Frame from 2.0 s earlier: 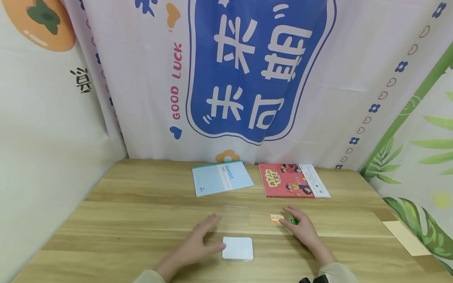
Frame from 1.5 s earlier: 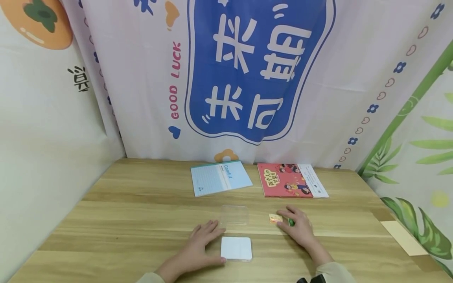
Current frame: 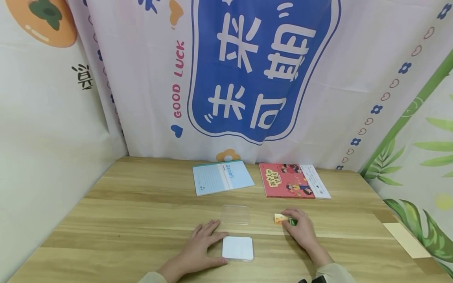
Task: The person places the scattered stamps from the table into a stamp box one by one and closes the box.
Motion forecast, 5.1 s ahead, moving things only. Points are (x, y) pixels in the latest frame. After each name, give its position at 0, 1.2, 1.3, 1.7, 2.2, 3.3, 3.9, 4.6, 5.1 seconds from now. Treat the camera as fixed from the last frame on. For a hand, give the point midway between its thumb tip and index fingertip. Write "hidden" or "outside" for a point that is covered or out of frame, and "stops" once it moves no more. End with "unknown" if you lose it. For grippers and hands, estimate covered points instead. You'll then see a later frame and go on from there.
orange and yellow stamp: (281, 219) (276, 217) (272, 216) (252, 223) (234, 241) (231, 246) stops
right hand: (276, 217) (271, 215) (268, 216) (247, 221) (229, 239) (226, 243) (236, 230) (288, 215) (289, 220)

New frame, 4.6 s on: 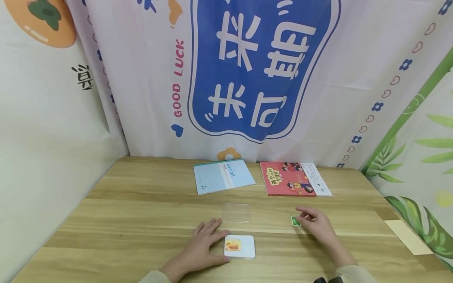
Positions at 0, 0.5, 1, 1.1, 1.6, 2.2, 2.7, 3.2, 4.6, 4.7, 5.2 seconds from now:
green stamp: (296, 221) (296, 221) (297, 221) (297, 221) (295, 222) (283, 222) (252, 237) (249, 245) stops
right hand: (289, 213) (290, 218) (290, 221) (290, 221) (288, 222) (275, 220) (245, 236) (242, 243) stops

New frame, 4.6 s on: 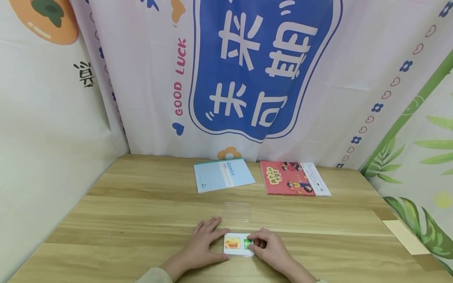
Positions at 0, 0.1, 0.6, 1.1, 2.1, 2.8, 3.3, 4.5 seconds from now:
clear plastic box lid: (237, 211) (237, 211) (237, 211) (237, 211) (237, 212) (238, 218) (239, 240) (238, 243)
right hand: (241, 242) (241, 243) (242, 240) (245, 213) (241, 210) (243, 217) (245, 236) (243, 244)

